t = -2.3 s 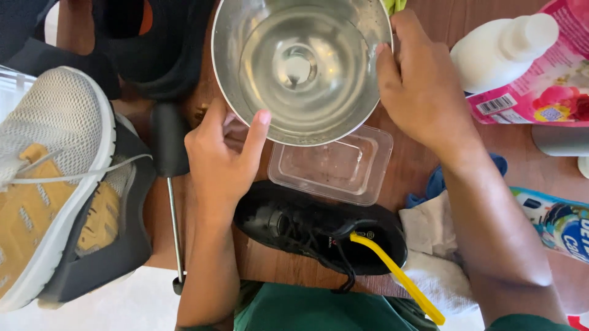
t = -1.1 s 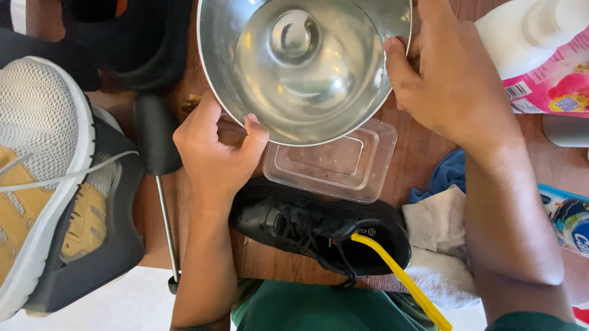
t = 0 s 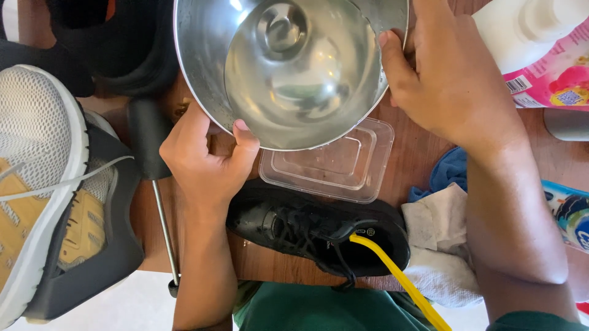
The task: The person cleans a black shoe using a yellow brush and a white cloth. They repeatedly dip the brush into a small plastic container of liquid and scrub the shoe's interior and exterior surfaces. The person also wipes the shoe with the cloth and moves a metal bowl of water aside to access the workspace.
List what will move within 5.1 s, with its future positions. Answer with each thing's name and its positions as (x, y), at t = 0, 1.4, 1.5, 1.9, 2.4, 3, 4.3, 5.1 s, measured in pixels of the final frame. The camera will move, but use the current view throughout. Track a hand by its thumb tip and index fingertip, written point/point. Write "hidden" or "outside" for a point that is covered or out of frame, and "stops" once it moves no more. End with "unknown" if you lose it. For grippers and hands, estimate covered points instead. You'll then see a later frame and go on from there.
stainless steel bowl: (291, 46) (288, 47) (287, 47) (268, 52) (258, 48) (243, 43) (239, 59) (239, 59)
clear plastic container: (328, 160) (328, 160) (328, 160) (328, 160) (328, 160) (328, 160) (358, 148) (363, 145)
left hand: (239, 118)/(230, 125) (231, 126)/(221, 134) (229, 125)/(220, 132) (215, 113)/(206, 134) (201, 105)/(202, 126) (184, 99)/(190, 124) (223, 145)/(233, 161) (264, 166)/(247, 150)
right hand: (390, 39)/(397, 11) (387, 46)/(395, 10) (387, 47)/(394, 9) (357, 36)/(363, 18) (341, 26)/(329, 25) (315, 48)/(297, 8) (414, 135)/(377, 103) (403, 123)/(392, 100)

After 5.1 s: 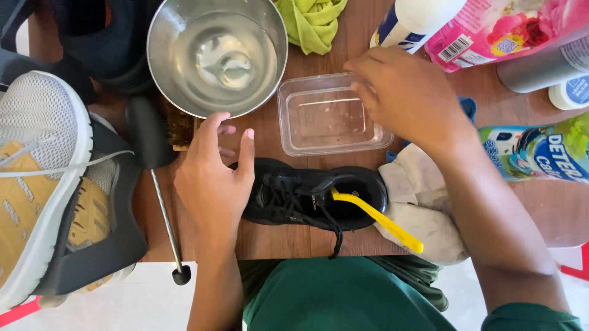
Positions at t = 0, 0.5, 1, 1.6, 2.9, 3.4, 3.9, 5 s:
black lace-up shoe: (304, 196) (304, 196) (297, 196) (300, 191) (304, 178) (300, 190) (300, 197) (299, 196)
yellow brush: (378, 217) (378, 217) (467, 207) (374, 120) (397, 113) (396, 117) (399, 114) (413, 211)
left hand: (244, 132)/(228, 117) (330, 235)/(313, 188) (329, 234)/(307, 181) (334, 228)/(304, 159) (343, 237)/(326, 184) (371, 243)/(328, 201) (322, 211)/(321, 212) (295, 195)/(323, 194)
right hand: (363, 84)/(351, 67) (369, 302)/(352, 227) (508, 231)/(488, 220) (381, 118)/(376, 105) (406, 110)/(405, 98) (402, 115)/(406, 104) (408, 115)/(410, 103) (410, 207)/(420, 204)

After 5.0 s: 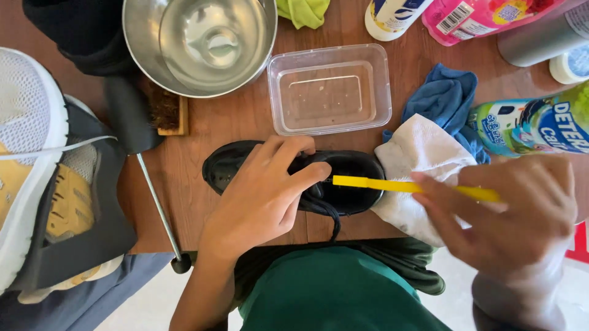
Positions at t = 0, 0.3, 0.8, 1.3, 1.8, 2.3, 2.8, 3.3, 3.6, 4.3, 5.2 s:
black lace-up shoe: (294, 177) (293, 177) (290, 178) (294, 178) (295, 180) (294, 179) (294, 182) (292, 177) (291, 180) (294, 177) (301, 207)
yellow brush: (414, 188) (361, 179) (324, 186) (325, 191) (318, 202) (351, 191) (304, 204) (384, 177) (359, 186) (383, 181) (401, 232)
left hand: (290, 176)/(319, 173) (294, 176)/(321, 172) (330, 212)/(307, 152) (319, 212)/(307, 154) (314, 214)/(306, 156) (323, 214)/(304, 157) (320, 203)/(304, 158) (324, 208)/(302, 157) (328, 208)/(301, 157) (323, 202)/(302, 156) (333, 225)/(311, 182)
right hand: (412, 183)/(422, 179) (368, 178)/(359, 182) (344, 189)/(331, 180) (334, 192)/(331, 198) (318, 201)/(337, 211) (369, 167)/(373, 170) (327, 187)/(313, 187) (403, 154)/(423, 164) (376, 166)/(385, 169) (397, 161)/(403, 177) (405, 238)/(418, 235)

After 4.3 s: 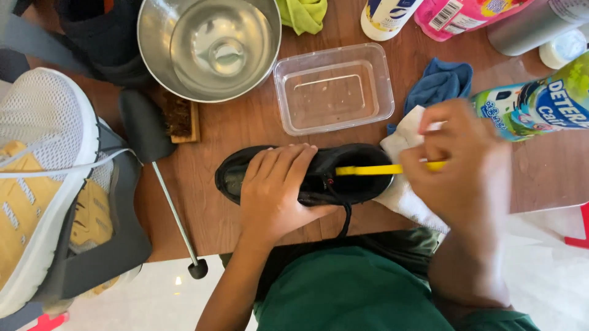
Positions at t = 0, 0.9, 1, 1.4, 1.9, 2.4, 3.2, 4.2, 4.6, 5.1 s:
black lace-up shoe: (305, 174) (317, 203) (315, 204) (306, 203) (266, 235) (306, 216) (319, 180) (318, 183) (322, 183) (324, 184)
yellow brush: (392, 169) (414, 218) (401, 230) (379, 216) (337, 295) (316, 195) (296, 202) (314, 182) (318, 198) (301, 208)
left hand: (335, 197)/(313, 151) (347, 216)/(324, 174) (360, 226)/(325, 176) (350, 236)/(302, 181) (317, 294)/(236, 241) (334, 265)/(316, 244) (316, 230)/(269, 163) (312, 233)/(270, 165) (312, 228)/(270, 164) (310, 232)/(274, 169)
right hand: (404, 149)/(411, 163) (419, 224)/(430, 220) (404, 231)/(417, 231) (386, 226)/(385, 212) (335, 306)/(315, 278) (303, 196)/(301, 193) (316, 209)/(313, 207) (326, 185)/(327, 185) (322, 209)/(334, 205) (286, 233)/(300, 232)

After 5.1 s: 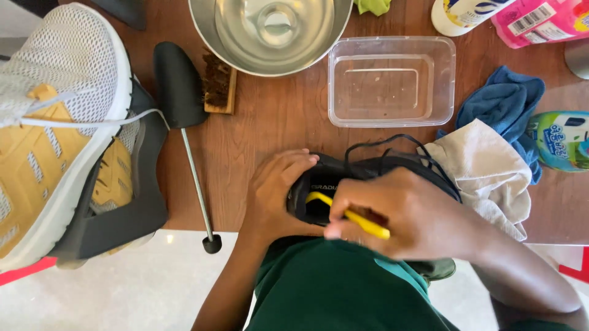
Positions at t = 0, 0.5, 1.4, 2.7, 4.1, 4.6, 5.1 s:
black lace-up shoe: (366, 187) (361, 185) (356, 185) (347, 187) (355, 197) (362, 200) (362, 203)
yellow brush: (348, 213) (343, 220) (361, 222) (334, 214) (364, 203) (351, 212) (358, 203)
left hand: (341, 234)/(316, 162) (343, 234)/(315, 172) (346, 241)/(314, 171) (331, 223)/(311, 172) (314, 211)/(313, 168) stops
right hand: (329, 238)/(342, 238) (328, 218)/(345, 218) (341, 229)/(359, 231) (330, 230)/(338, 216) (337, 215)/(356, 211) (346, 232)/(388, 222) (370, 213)/(382, 217)

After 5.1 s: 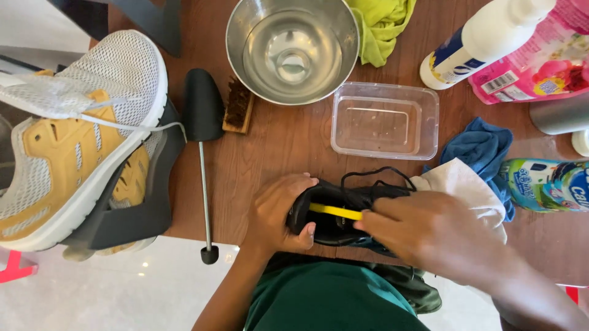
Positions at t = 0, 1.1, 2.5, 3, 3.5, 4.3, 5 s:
black lace-up shoe: (357, 215) (359, 225) (302, 251) (303, 219) (307, 206) (354, 201) (369, 183)
yellow brush: (354, 215) (405, 233) (347, 207) (350, 153) (345, 169) (477, 139) (487, 138)
left hand: (315, 222)/(314, 184) (301, 255)/(317, 203) (278, 294)/(266, 324) (290, 251)/(281, 289) (320, 243)/(335, 238) (328, 214)/(346, 217) (383, 197)/(370, 194)
right hand: (364, 224)/(375, 228) (420, 247)/(423, 232) (381, 305)/(375, 249) (344, 224)/(358, 198) (354, 222)/(354, 203) (521, 146)/(472, 140) (524, 154)/(484, 141)

